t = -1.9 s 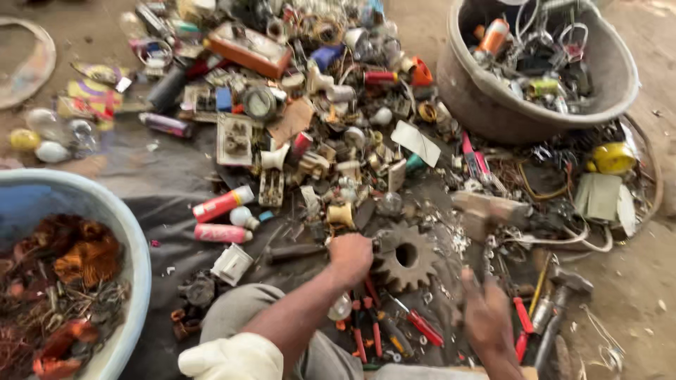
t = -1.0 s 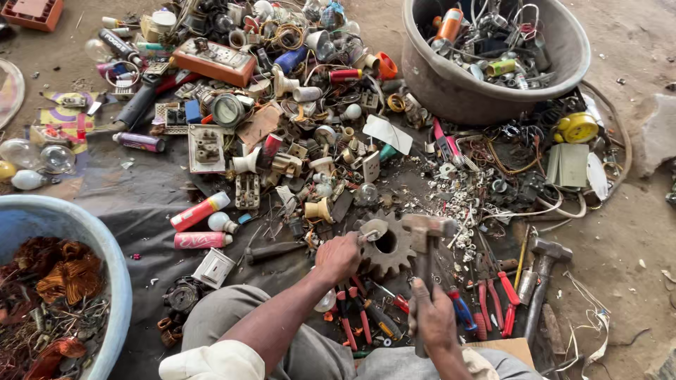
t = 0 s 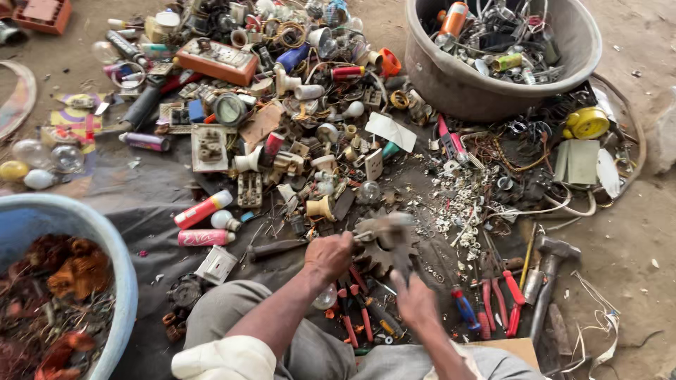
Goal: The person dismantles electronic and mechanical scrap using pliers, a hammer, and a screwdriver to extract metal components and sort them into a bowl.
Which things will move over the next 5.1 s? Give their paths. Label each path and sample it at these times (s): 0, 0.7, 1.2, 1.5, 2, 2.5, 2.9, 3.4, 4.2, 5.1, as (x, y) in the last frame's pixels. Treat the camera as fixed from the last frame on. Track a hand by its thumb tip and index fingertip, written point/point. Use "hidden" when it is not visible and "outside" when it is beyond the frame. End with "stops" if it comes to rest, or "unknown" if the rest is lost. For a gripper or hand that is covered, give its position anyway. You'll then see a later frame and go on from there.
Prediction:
hammer with a rusty squared head: (397, 249) (388, 252) (398, 253) (548, 227) (489, 238) (423, 247) (480, 258) (597, 283) (396, 245) (604, 311)
left hand: (344, 242)/(343, 246) (345, 244)/(343, 236) (344, 237)/(340, 241) (343, 240)/(342, 240) (345, 244)/(344, 244) (348, 247)/(350, 238) (343, 235)/(339, 236) (351, 222)/(342, 223) (346, 240)/(343, 239) (347, 249)/(348, 253)
right hand: (397, 264)/(409, 274) (393, 275)/(401, 284) (405, 267)/(413, 283) (473, 279)/(456, 287) (460, 274)/(451, 277) (410, 274)/(411, 290) (411, 262)/(418, 264) (452, 256)/(444, 254) (391, 282)/(399, 295) (503, 277)/(489, 273)

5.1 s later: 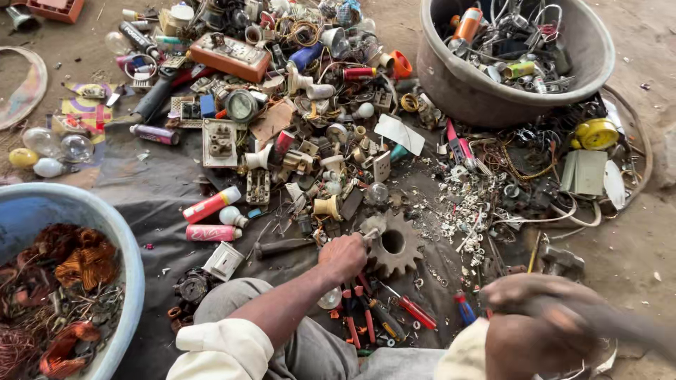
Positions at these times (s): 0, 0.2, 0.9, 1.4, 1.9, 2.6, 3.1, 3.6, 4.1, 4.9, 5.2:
hammer with a rusty squared head: (623, 327) (561, 309) (422, 266) (430, 267) stops
pliers with red and black handles: (355, 304) (355, 304) (355, 304) (362, 301) (385, 289) (370, 277) (370, 282) (380, 302) (371, 309) (366, 293) (414, 288)
metal rod with a round fitting: (371, 232) (371, 236) (358, 238) (350, 222) (344, 218) (344, 226) (345, 240) (361, 236) (366, 237) (357, 219) (379, 227)
left hand: (355, 248)/(356, 252) (355, 250)/(355, 252) (352, 243)/(350, 240) (343, 229)/(338, 233) (340, 218)/(331, 222) (332, 234)/(328, 229) (351, 237)/(325, 248) (338, 224)/(346, 247) (359, 239)/(379, 263) (340, 210)/(343, 213) (374, 235)/(359, 234)
right hand: (517, 285)/(502, 280) (414, 255)/(418, 264) (393, 285)/(403, 279) (363, 316)/(379, 295) (384, 315)/(385, 314) (366, 304)/(362, 277) (365, 306)/(363, 302) (385, 349)/(382, 330) (380, 357)/(376, 343) (350, 325)/(351, 309) (400, 323)/(402, 302)

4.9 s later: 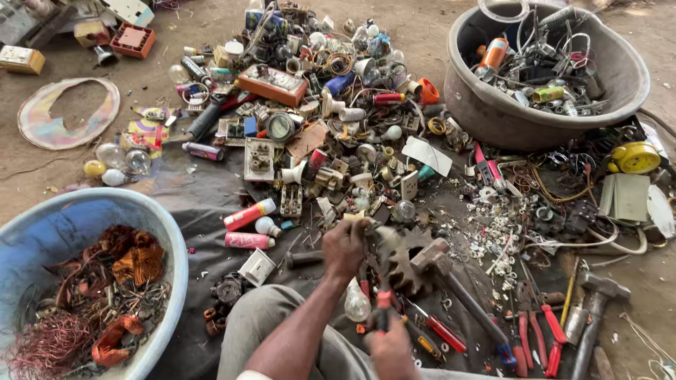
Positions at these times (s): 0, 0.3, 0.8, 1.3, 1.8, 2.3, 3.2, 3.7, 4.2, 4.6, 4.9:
pliers with red and black handles: (384, 300) (431, 296) (450, 288) (423, 300) (400, 313) (391, 319) (378, 320) (383, 315) (390, 295) stops
metal rod with a round fitting: (377, 231) (397, 236) (404, 239) (378, 225) (398, 240) (356, 217) (351, 214) (364, 215) (383, 235) (394, 256) (400, 280)
left hand: (361, 222)/(364, 226) (393, 243)/(378, 243) (396, 275)/(393, 266) (382, 230)/(381, 223) (398, 238)/(391, 259) (344, 214)/(354, 236) (349, 208)/(361, 211) (367, 210)/(369, 237) (390, 230)/(389, 242) (401, 255)/(392, 264) (408, 285)/(394, 288)
right hand: (368, 333)/(369, 318) (418, 335)/(420, 315) (470, 321)/(453, 280) (430, 340)/(425, 306) (409, 348)/(407, 326) (395, 374)/(394, 363) (384, 364)/(382, 352) (382, 353)/(373, 344) (399, 333)/(399, 296) (403, 330)/(390, 298) (415, 323)/(397, 303)

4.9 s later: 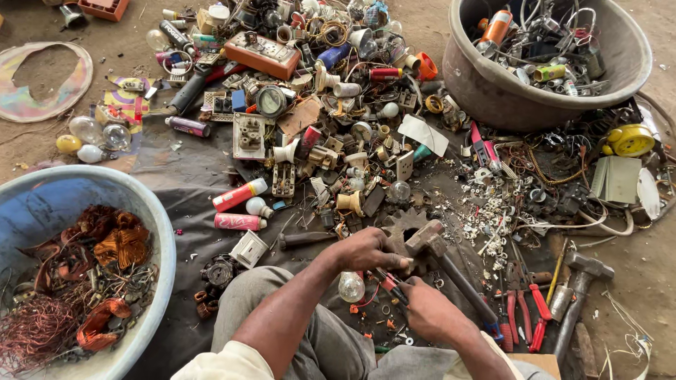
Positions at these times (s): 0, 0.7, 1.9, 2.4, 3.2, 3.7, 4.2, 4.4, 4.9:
pliers with red and black handles: (389, 282) (360, 286) (427, 259) (480, 250) (406, 269) (402, 266) (423, 276) (427, 285) (416, 270)
metal rod with a round fitting: (399, 264) (347, 194) (401, 245) (438, 251) (393, 213) (390, 215) (371, 244) (373, 268) (404, 208)
left hand: (408, 269)/(393, 271) (345, 193)/(354, 211) (417, 327)/(405, 327) (419, 280)/(410, 267) (385, 229)/(381, 232) (383, 224)/(383, 234) (371, 239)/(367, 252) (369, 265)/(370, 270) (380, 210)/(386, 228)
right hand: (413, 306)/(395, 286) (361, 334)/(361, 317) (419, 269)/(405, 260) (443, 262)/(436, 256) (387, 300)/(394, 273) (391, 291)/(390, 268) (441, 295)/(435, 286) (444, 287)/(460, 284) (399, 298)/(399, 289)

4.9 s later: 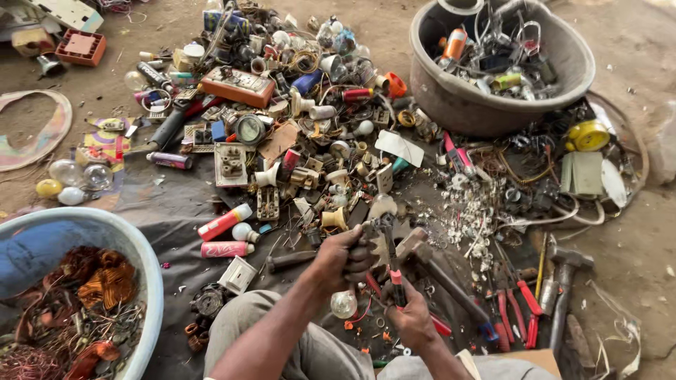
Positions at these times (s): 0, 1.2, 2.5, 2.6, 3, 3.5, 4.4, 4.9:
pliers with red and black handles: (395, 277) (370, 308) stops
metal rod with a round fitting: (377, 218) (352, 234) (346, 225) (331, 219) (53, 251) (14, 339) stops
left hand: (357, 223)/(363, 240) (364, 248)/(363, 241) (351, 229)/(351, 225) (335, 227)/(338, 222) (61, 278)/(61, 266) (253, 231)/(250, 221) (319, 150)/(318, 148) (314, 136)/(313, 143)
right hand: (384, 307)/(383, 298) (373, 302)/(377, 287) (382, 296)/(377, 278) (376, 323)/(369, 297) (373, 319)/(366, 292) (373, 319)/(367, 295) (342, 299)/(341, 276) (341, 310)/(336, 285)

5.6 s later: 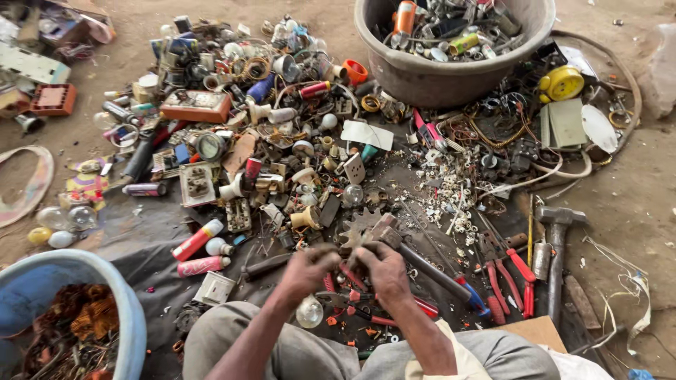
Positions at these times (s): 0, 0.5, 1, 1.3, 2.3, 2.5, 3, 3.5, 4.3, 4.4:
hammer with a rusty squared head: (408, 254) (408, 254) (408, 254) (408, 254) (400, 231) (391, 235) (375, 240) (388, 235) (367, 238) (375, 241)
cream ceramic socket block: hidden hidden hidden hidden (336, 241) (341, 229) (344, 235) (348, 233) (342, 230) (345, 237)
left hand: (336, 259)/(335, 251) (265, 205)/(264, 205) (257, 183)/(271, 166) (270, 182)/(264, 175) (339, 250)/(331, 233) (343, 243)/(341, 229) (343, 248)/(337, 221) stops
right hand: (360, 251)/(355, 250) (486, 215)/(483, 206) (330, 301)/(327, 283) (334, 288)/(334, 272) (387, 251)/(394, 256) (382, 253)/(385, 261) (370, 252)/(376, 260) (376, 248)/(387, 254) (368, 252)/(389, 255) (374, 249)/(393, 245)

